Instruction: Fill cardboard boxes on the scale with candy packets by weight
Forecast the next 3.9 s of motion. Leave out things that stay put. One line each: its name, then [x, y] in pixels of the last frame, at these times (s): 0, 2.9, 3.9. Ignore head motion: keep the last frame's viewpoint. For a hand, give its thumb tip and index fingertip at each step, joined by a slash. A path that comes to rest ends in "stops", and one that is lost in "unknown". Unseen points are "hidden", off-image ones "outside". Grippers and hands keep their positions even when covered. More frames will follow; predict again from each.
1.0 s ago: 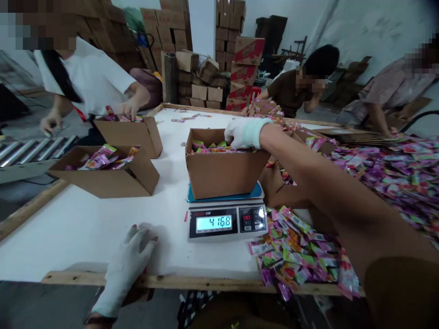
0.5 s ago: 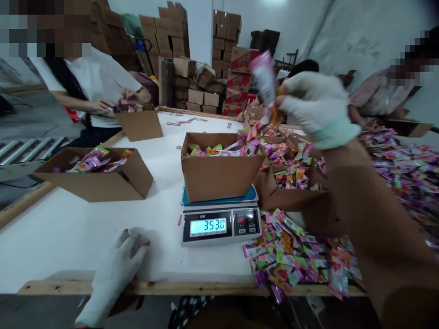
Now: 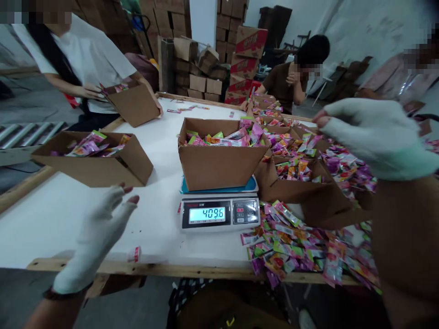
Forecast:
small candy packet: hidden [275, 192] [220, 110]
left hand: [137, 199]/[131, 190] [149, 234]/[150, 228] [219, 189]/[223, 184]
right hand: [315, 122]/[313, 122] [279, 196]/[272, 191] [221, 110]/[221, 94]

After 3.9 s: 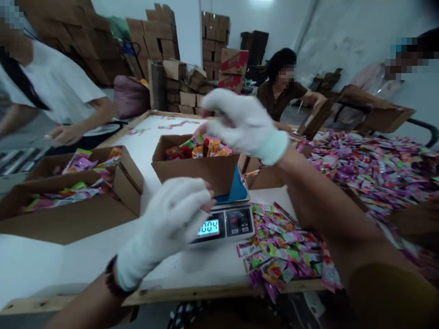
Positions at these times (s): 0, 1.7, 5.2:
open cardboard box of candy: [266, 174] hidden [90, 233]
left hand: [206, 202]/[210, 197] [78, 215]/[59, 202] [211, 253]/[216, 253]

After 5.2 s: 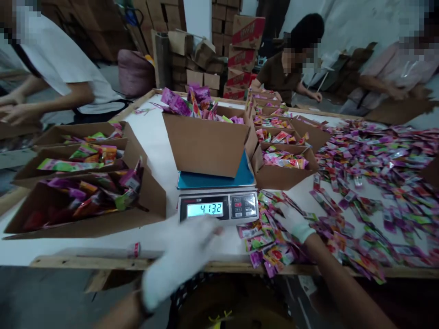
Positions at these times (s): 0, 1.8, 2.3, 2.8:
open cardboard box of candy: [93, 205] [93, 205] [101, 186] [107, 172]
pink candy packet: hidden [308, 193] [231, 74] hidden
left hand: [213, 233]/[218, 233] [110, 218]/[67, 192] unknown
right hand: [274, 212]/[273, 212] [306, 185]/[308, 189] [251, 49]/[249, 45] [279, 209]/[280, 209]

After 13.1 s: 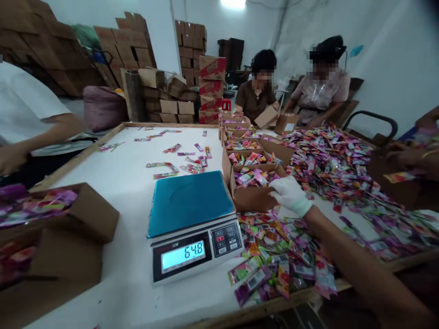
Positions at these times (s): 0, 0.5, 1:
open cardboard box of candy: [257, 186] [206, 179] [195, 184]
right hand: [274, 191]/[274, 192] [234, 183]/[237, 181] [256, 203]/[254, 193]

